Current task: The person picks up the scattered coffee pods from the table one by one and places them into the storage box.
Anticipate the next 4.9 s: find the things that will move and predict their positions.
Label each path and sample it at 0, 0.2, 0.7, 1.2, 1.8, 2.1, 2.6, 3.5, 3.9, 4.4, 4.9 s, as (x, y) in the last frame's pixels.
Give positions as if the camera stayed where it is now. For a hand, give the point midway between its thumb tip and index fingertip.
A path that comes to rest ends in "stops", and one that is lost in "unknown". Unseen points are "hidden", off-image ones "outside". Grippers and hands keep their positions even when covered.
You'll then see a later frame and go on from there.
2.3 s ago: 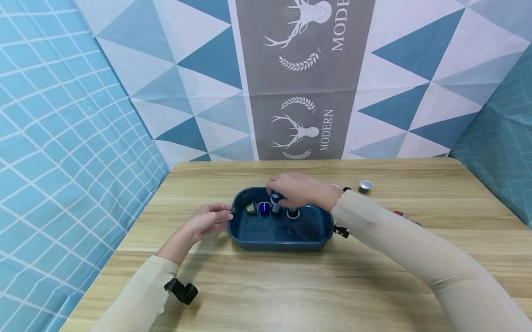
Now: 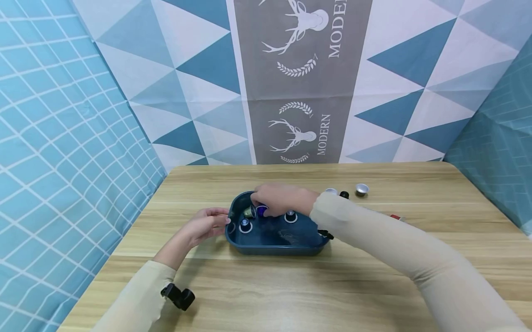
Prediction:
olive green coffee pod: (410, 229) (410, 229) (410, 229) (410, 229) hidden hidden hidden (404, 230) (406, 232) (405, 234) (396, 230)
right hand: (256, 212) (262, 210) (272, 207) (289, 207) (330, 209) (354, 211) (386, 221) (403, 233) (402, 238) (402, 239) (391, 235)

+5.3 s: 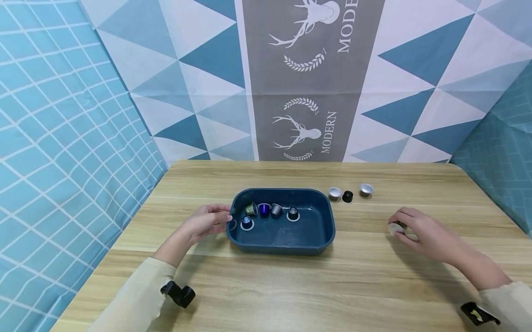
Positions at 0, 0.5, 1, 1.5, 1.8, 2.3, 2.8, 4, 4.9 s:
olive green coffee pod: (396, 229) (390, 223) (382, 219) (375, 213) (369, 209) (360, 204) (349, 200) (315, 195) (288, 194)
right hand: (389, 234) (383, 227) (374, 224) (369, 218) (364, 215) (354, 211) (341, 204) (307, 200) (278, 201)

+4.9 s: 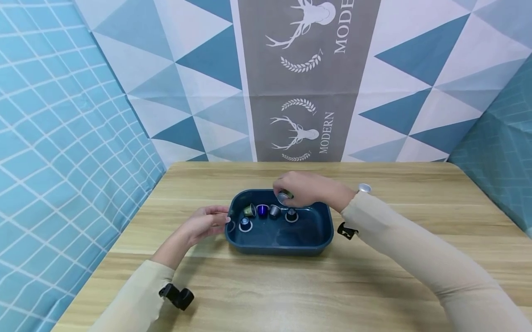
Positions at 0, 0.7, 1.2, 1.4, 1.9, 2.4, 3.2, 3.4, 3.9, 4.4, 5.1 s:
olive green coffee pod: (285, 195) (264, 204) (258, 212) (269, 224) stops
right hand: (276, 201) (258, 210) (252, 215) (251, 216) (257, 211) (280, 204) (315, 203) (325, 203) (349, 206) (372, 214) (390, 224)

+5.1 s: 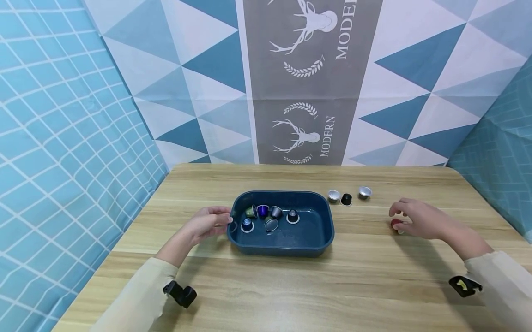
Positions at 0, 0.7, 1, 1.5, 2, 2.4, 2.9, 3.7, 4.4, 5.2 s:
red coffee pod: (397, 224) (396, 222) (390, 220) (381, 216) (373, 214) (369, 213) (363, 213) (349, 208) (328, 202) (307, 198)
right hand: (390, 225) (389, 231) (383, 228) (375, 223) (366, 220) (362, 220) (356, 220) (341, 215) (321, 211) (299, 207)

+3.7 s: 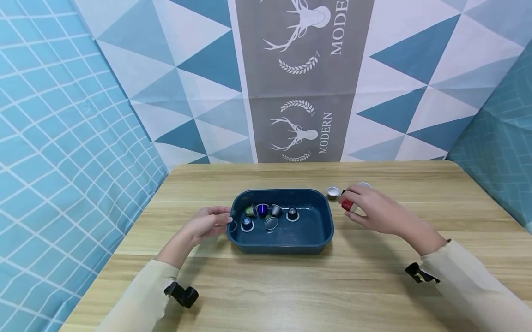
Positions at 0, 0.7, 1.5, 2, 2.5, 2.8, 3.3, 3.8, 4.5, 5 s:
red coffee pod: (347, 205) (326, 199) (305, 195) (291, 197) (275, 199) (264, 201) (254, 208) (258, 223) stops
right hand: (340, 211) (319, 208) (297, 205) (283, 207) (267, 209) (258, 211) (247, 216) (261, 209) (309, 194) (329, 193)

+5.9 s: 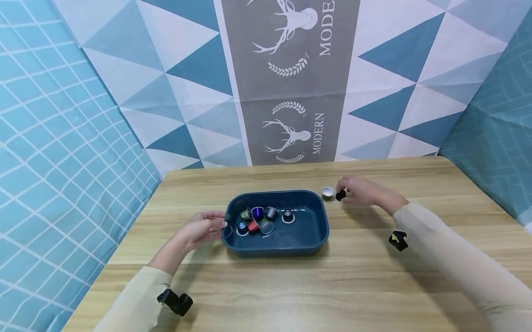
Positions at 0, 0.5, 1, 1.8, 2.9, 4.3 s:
black coffee pod: (341, 195) (344, 200) (344, 201) (347, 203) (342, 202) (318, 203)
right hand: (337, 197) (341, 203) (340, 205) (342, 207) (336, 206) (312, 208)

